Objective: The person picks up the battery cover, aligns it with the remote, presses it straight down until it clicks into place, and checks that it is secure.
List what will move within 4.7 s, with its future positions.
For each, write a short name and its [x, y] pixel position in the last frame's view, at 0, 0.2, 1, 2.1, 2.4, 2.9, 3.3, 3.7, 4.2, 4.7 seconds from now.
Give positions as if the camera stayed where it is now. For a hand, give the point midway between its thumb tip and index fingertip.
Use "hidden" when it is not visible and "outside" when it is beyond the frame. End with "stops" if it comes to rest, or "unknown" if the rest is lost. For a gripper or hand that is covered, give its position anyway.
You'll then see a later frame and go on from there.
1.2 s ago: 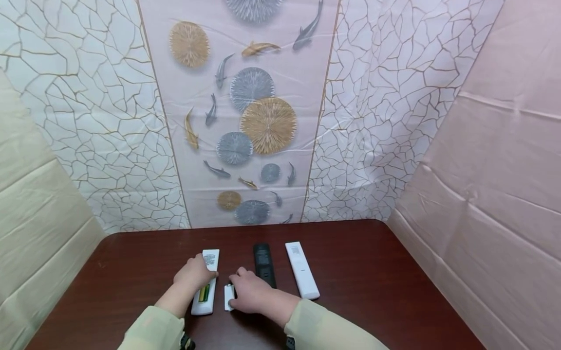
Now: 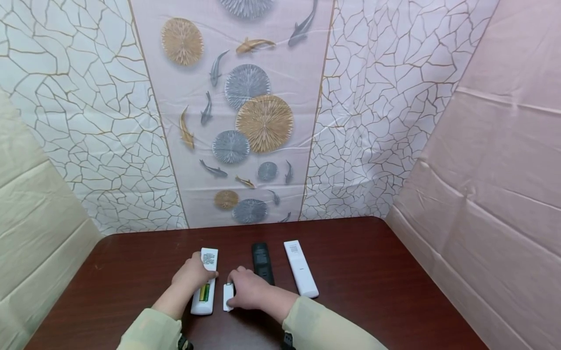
white remote control: [205, 281] [205, 281] [205, 281] [207, 280] [215, 278] [221, 274] [223, 274] [223, 275] [226, 274] [228, 275]
white battery cover: [228, 297] [228, 296] [228, 295] [239, 295] [245, 290] [248, 286] [238, 287] [229, 286] stops
left hand: [213, 264] [212, 263] [208, 262] [207, 259] [214, 256] [219, 253] [222, 253] [223, 253] stops
right hand: [235, 292] [235, 292] [237, 285] [246, 280] [251, 275] [255, 272] [245, 272] [237, 270] stops

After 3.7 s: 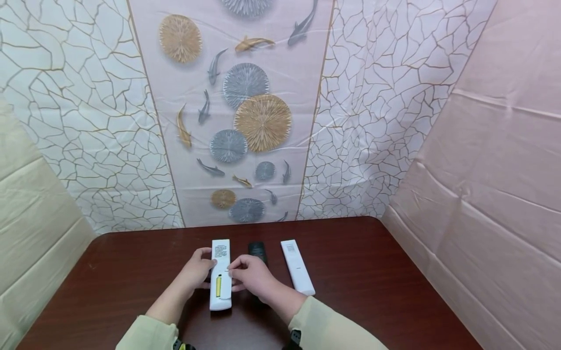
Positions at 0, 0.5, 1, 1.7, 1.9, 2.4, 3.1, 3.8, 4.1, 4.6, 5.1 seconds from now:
right hand: [234, 269] [231, 271] [233, 272] [235, 272] [237, 268] [238, 260] [240, 258] [239, 258] [239, 258] [247, 265] [267, 271]

